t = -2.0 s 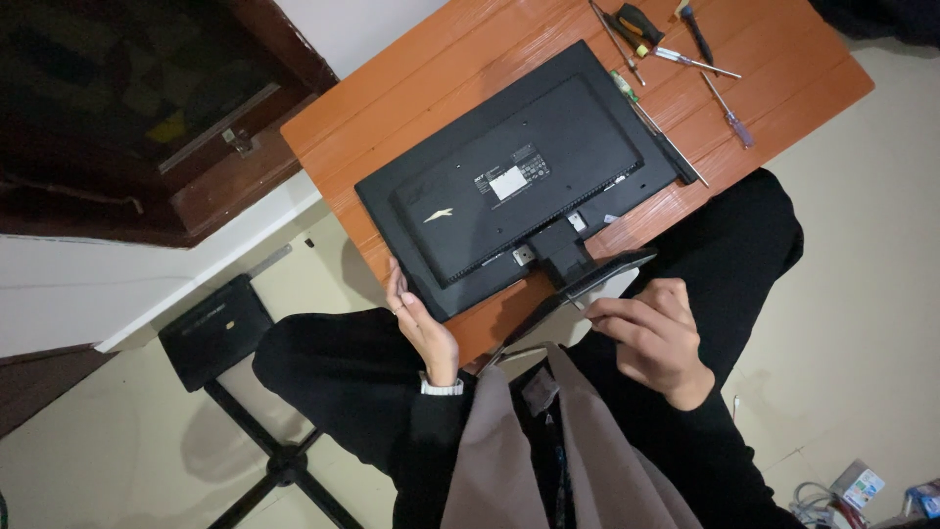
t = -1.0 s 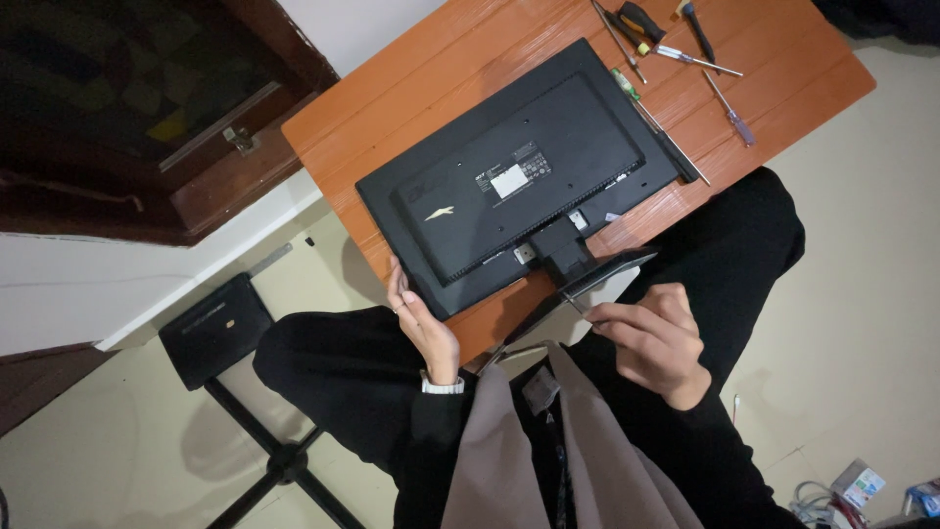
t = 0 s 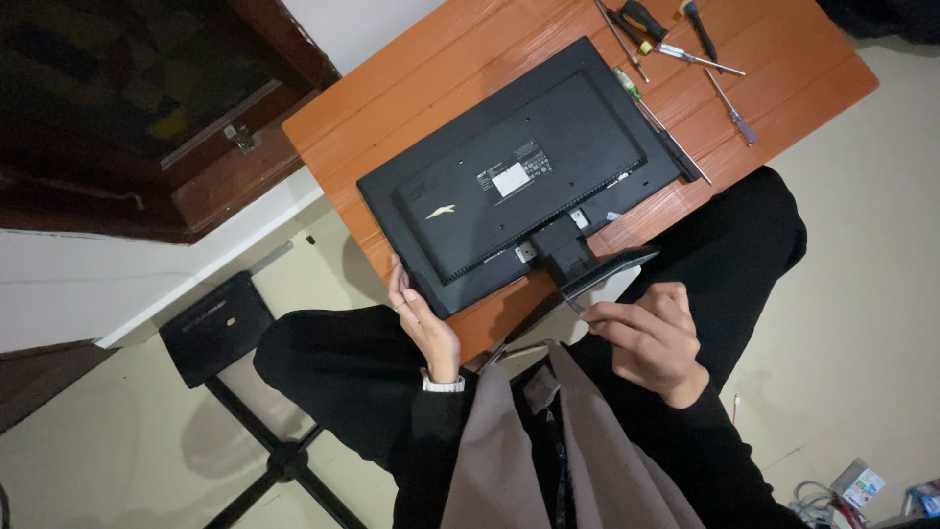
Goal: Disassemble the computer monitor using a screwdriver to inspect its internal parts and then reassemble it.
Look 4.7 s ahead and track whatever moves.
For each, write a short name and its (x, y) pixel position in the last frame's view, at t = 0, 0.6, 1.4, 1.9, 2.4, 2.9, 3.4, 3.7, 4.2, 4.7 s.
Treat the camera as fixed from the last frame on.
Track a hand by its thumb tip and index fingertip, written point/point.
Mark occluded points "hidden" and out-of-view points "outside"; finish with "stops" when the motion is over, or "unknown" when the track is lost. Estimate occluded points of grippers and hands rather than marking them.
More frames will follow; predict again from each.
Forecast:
metal tweezers: (587, 316) (594, 318) (588, 321) (619, 321) (606, 325) (605, 324) (611, 327) (611, 325) (614, 327) (637, 332)
right hand: (613, 323)/(590, 331) (619, 314)/(592, 331) (606, 322)/(588, 337) (628, 322)/(626, 335) (607, 317)/(601, 337) (601, 316)/(592, 314) (604, 320)/(598, 311) (606, 316)/(599, 314) (606, 316)/(600, 311) (633, 335)/(633, 324)

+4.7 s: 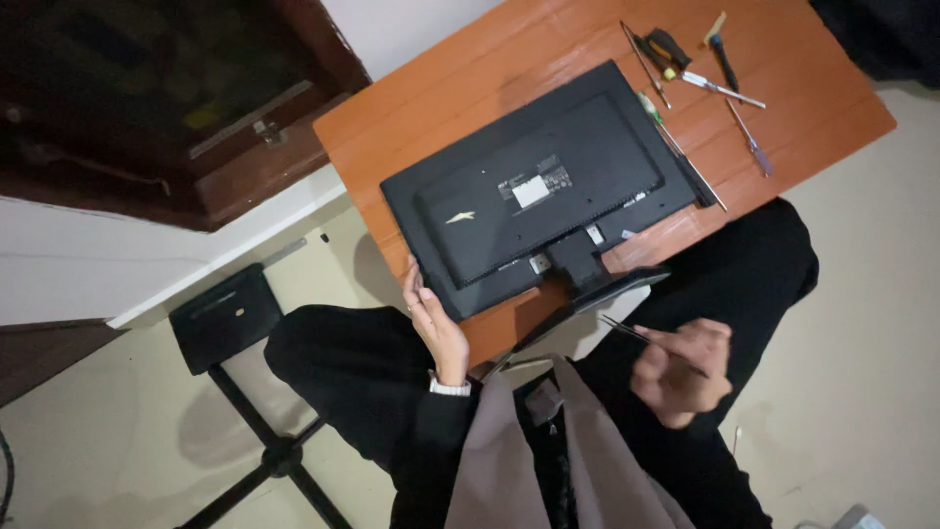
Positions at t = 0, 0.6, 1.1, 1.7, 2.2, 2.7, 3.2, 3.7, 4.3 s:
black computer monitor with stand: (538, 193) (538, 193) (538, 193) (538, 193) (538, 193) (535, 215) (528, 207) (545, 215) (517, 203)
metal tweezers: (651, 342) (855, 140) (747, 151) (743, 172) stops
left hand: (418, 288)/(414, 265) (467, 252)/(491, 206) (495, 209)/(512, 181) (483, 209)/(468, 178) (455, 192)/(447, 171) (379, 224)/(371, 210) (385, 218)/(368, 206) (374, 219)/(380, 209) (329, 225)/(330, 219)
right hand: (646, 346)/(647, 335) (865, 153)/(843, 157) (754, 183)/(763, 147) (703, 280)/(704, 278) (613, 322)/(611, 340) (588, 303)/(564, 274) (572, 305)/(576, 305) (589, 319)/(595, 308) (591, 343)/(598, 292)

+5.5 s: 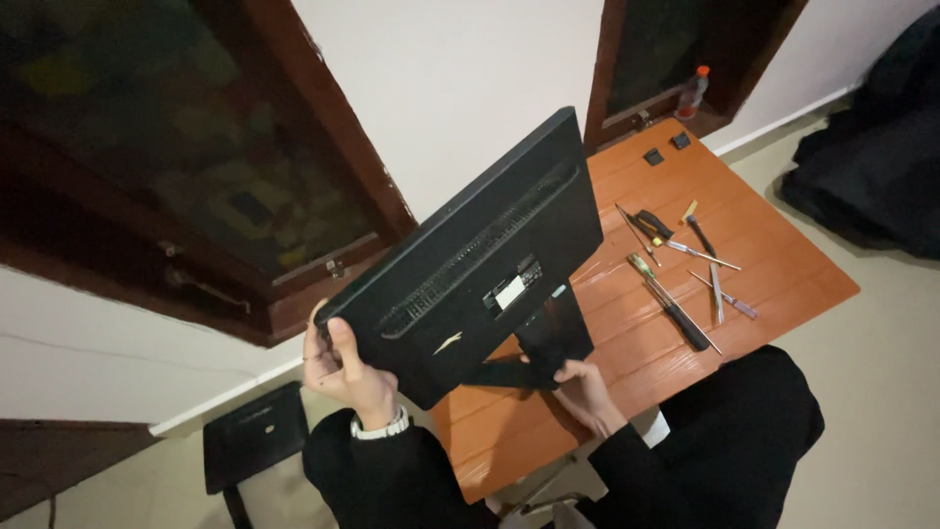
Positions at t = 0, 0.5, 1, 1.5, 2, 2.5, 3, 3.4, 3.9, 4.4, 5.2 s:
black computer monitor with stand: (482, 272) (476, 274) (506, 282) (528, 299) (523, 303) (548, 305) (562, 296) (559, 302) (559, 312) (557, 303) (566, 302)
metal tweezers: (717, 292) (717, 292) (717, 292) (717, 292) (717, 278) (718, 267) (651, 313) (562, 374) (495, 401) (532, 397) (466, 381)
left hand: (330, 319)/(315, 308) (323, 304)/(313, 293) (363, 322)/(341, 311) (360, 331)/(351, 306) (355, 341)/(344, 316) (372, 347)/(359, 324) (388, 349)/(385, 325) (388, 353)/(389, 323) (399, 358)/(397, 332) stops
right hand: (553, 379)/(535, 340) (562, 378)/(578, 356) (593, 267)/(648, 204) (618, 312)/(685, 223) (693, 279)/(697, 243) (704, 283)/(724, 294) (794, 281)/(817, 273) (571, 383)/(575, 376) (488, 403)/(488, 399) (513, 385)/(514, 383) (467, 378)/(456, 380)

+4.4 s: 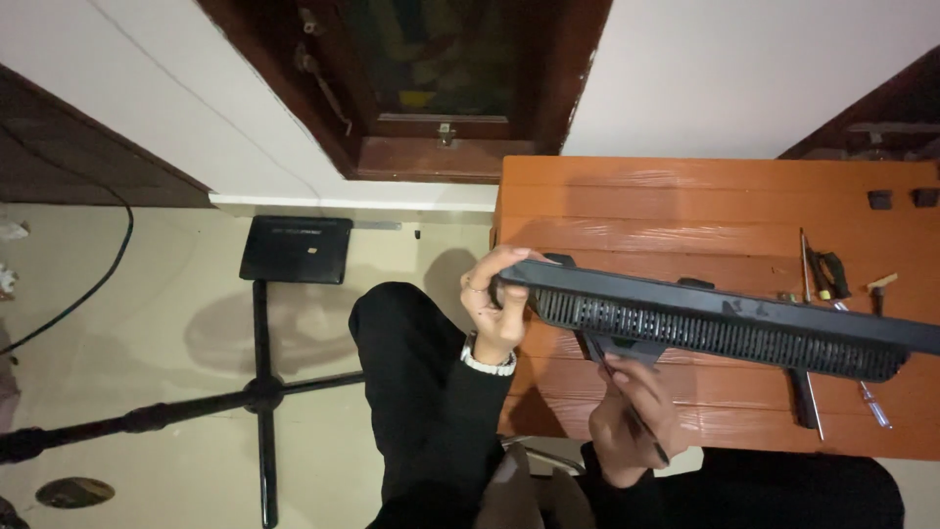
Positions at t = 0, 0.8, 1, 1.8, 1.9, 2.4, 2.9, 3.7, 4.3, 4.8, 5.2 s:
black computer monitor with stand: (712, 320) (721, 321) (722, 320) (713, 319) (715, 319) (713, 311) (726, 315) (750, 315) (750, 321) (758, 310) (769, 284)
metal tweezers: (629, 400) (584, 355) (579, 356) (593, 377) (602, 385) (636, 399) (624, 376) (834, 457) (800, 388) (799, 364) (815, 335)
left hand: (520, 289)/(528, 256) (517, 285)/(523, 250) (519, 289)/(527, 252) (524, 290)/(536, 256) (525, 293)/(538, 259) (529, 290)/(541, 260) (531, 289)/(539, 259) (529, 285)/(526, 252) (544, 295)/(538, 251) (534, 297)/(528, 268) (557, 315)/(540, 286)
right hand: (608, 373)/(614, 374) (583, 350)/(569, 346) (571, 356)/(571, 349) (599, 341)/(569, 341) (591, 337)/(577, 340) (619, 367)/(614, 374) (607, 357)/(618, 352) (832, 450)/(832, 412) (768, 382)/(840, 353) (754, 354)/(831, 332) (772, 317)/(856, 292)

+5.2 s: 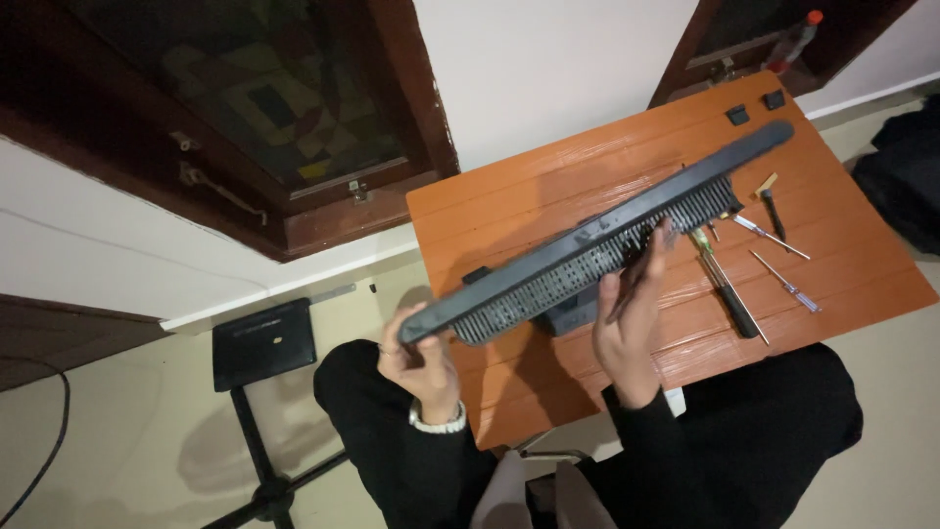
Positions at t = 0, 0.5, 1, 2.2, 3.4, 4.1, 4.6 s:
black computer monitor with stand: (595, 247) (613, 245) (597, 272) (595, 278) (611, 234) (578, 205) (571, 203)
metal tweezers: (634, 279) (673, 216) (688, 236) (656, 389) (799, 270) (704, 281) (659, 286)
left hand: (431, 340)/(420, 317) (598, 407)/(566, 380) (637, 446)/(608, 404) (640, 71)/(646, 70) (452, 121)/(439, 128) (427, 211)/(409, 214) (389, 258)/(400, 242)
right hand: (612, 273)/(662, 228) (663, 238)/(689, 174) (660, 256)/(707, 183) (577, 412)/(646, 385) (768, 265)/(781, 235) (727, 136)/(724, 113) (649, 274)/(669, 264)

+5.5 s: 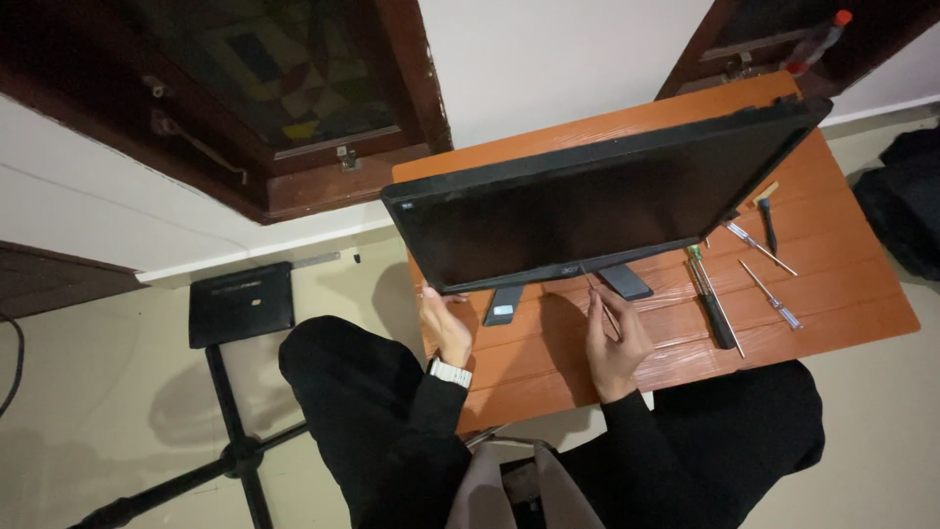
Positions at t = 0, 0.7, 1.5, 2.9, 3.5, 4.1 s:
black computer monitor with stand: (587, 206) (589, 196) (584, 190) (602, 187) stops
metal tweezers: (604, 306) (608, 308) (603, 297) (500, 310) (624, 327) (620, 286)
left hand: (424, 294)/(437, 272) (426, 284)/(455, 273) (424, 281)/(445, 269) (427, 280)/(464, 285) stops
right hand: (596, 295)/(596, 294) (597, 292)/(597, 292) (592, 285)/(594, 287) (493, 303)/(494, 303) (619, 312)/(625, 308) (591, 319)/(613, 297)

